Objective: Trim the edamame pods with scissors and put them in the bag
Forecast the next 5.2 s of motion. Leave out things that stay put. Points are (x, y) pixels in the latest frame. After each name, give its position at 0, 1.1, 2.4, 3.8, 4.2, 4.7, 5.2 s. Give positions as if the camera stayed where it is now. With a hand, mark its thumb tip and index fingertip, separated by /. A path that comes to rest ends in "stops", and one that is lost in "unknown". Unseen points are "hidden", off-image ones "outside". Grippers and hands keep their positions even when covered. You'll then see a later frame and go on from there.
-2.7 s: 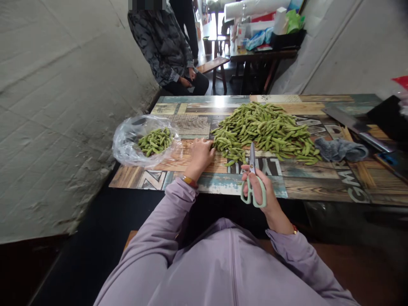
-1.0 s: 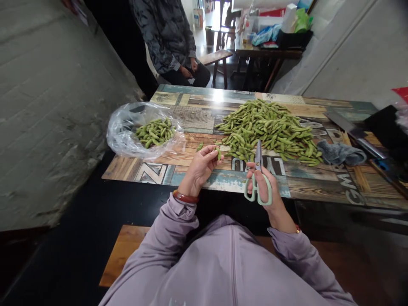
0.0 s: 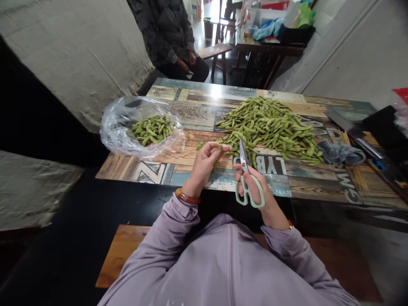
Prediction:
mint-handled scissors: (247, 176) (244, 190) (242, 191) (238, 194) (249, 178) (249, 179) (245, 183)
green edamame pod: (219, 147) (225, 164) (219, 172) (226, 172) (215, 168) (215, 163) (224, 158)
left hand: (223, 149)/(220, 149) (230, 168)/(228, 168) (230, 172)/(223, 172) (229, 174)/(222, 174) (197, 157)/(196, 161) (214, 167)/(213, 168) (227, 162)/(223, 160)
right hand: (242, 173)/(234, 168) (234, 198)/(232, 182) (232, 194)/(228, 184) (227, 197)/(227, 191) (244, 176)/(237, 172) (243, 177)/(236, 172) (238, 184)/(231, 177)

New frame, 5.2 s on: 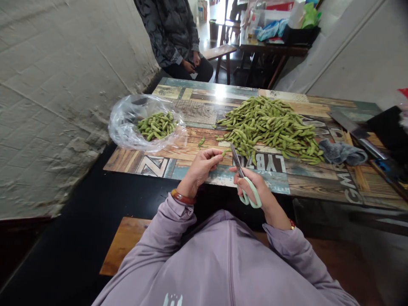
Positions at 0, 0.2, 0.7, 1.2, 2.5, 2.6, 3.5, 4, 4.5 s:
mint-handled scissors: (243, 178) (242, 180) (237, 185) (235, 184) (235, 184) (235, 185) (238, 182) (259, 171) (258, 172)
green edamame pod: (224, 154) (222, 155) (218, 162) (219, 163) (221, 156) (221, 157) (214, 159) hidden hidden
left hand: (226, 157)/(223, 156) (225, 157)/(222, 158) (225, 162)/(220, 164) (225, 164)/(221, 165) (224, 157)/(217, 159) (224, 158)/(218, 159) (224, 159)/(221, 157) (234, 150)/(231, 153) (230, 149)/(229, 152)
right hand: (236, 178)/(230, 172) (235, 182)/(228, 174) (226, 188)/(224, 178) (226, 182)/(223, 179) (225, 187)/(224, 177) (225, 187)/(223, 177) (231, 179)/(227, 175) (259, 163)/(248, 162) (257, 165)/(247, 163)

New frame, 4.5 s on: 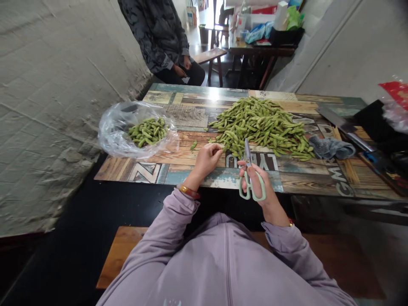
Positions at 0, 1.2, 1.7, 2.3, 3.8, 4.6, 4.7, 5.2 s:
mint-handled scissors: (250, 172) (236, 174) (235, 176) stops
green edamame pod: (222, 150) (223, 158) (215, 153) (211, 153) (217, 153) (213, 176) (213, 176) (216, 171)
left hand: (222, 151)/(222, 154) (229, 159)/(228, 161) (222, 157)/(216, 158) (221, 154)/(217, 152) (224, 156)/(217, 157) (206, 150)/(204, 151) (207, 152)/(207, 150) (216, 175)/(216, 177)
right hand: (248, 165)/(239, 163) (229, 170)/(228, 175) (230, 176)/(223, 171) (227, 177)/(221, 174) (223, 178)/(219, 173) (226, 174)/(223, 173) stops

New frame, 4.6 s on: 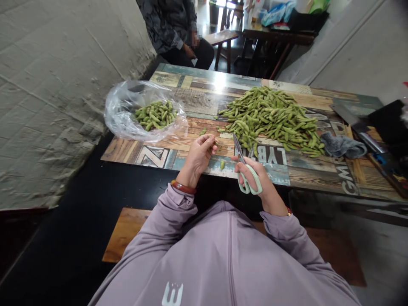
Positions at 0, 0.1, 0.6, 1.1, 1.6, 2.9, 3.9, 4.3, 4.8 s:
mint-handled scissors: (245, 166) (245, 166) (245, 167) (245, 167) (243, 169) (239, 172) stops
green edamame pod: (222, 165) (222, 165) (225, 160) (221, 143) (225, 147) stops
left hand: (217, 138)/(215, 139) (218, 139)/(217, 138) (224, 164)/(224, 166) (227, 149)/(224, 149) (231, 145)/(227, 151) (231, 148)/(225, 153) (224, 143)/(214, 146) stops
right hand: (237, 163)/(232, 163) (237, 163)/(232, 161) (237, 164)/(232, 161) (238, 164)/(232, 161) (235, 171)/(231, 162) (230, 173)/(227, 167) (228, 173)/(225, 168) (228, 169)/(225, 167) (233, 165)/(227, 167)

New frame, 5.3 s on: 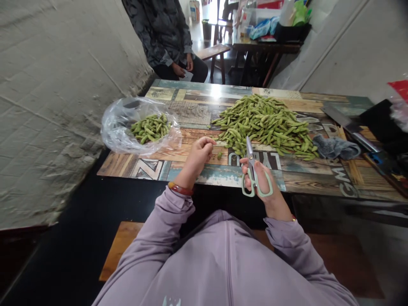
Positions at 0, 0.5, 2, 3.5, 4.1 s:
mint-handled scissors: (253, 168) (253, 169) (258, 168) (249, 171) (248, 179)
left hand: (215, 147)/(214, 146) (219, 155)/(218, 156) (240, 148)/(243, 148) (229, 152)/(229, 153) (233, 155)/(224, 162)
right hand: (255, 160)/(242, 162) (253, 162)/(241, 163) (259, 163)/(247, 160) (245, 169)/(237, 165) (241, 182)/(235, 172)

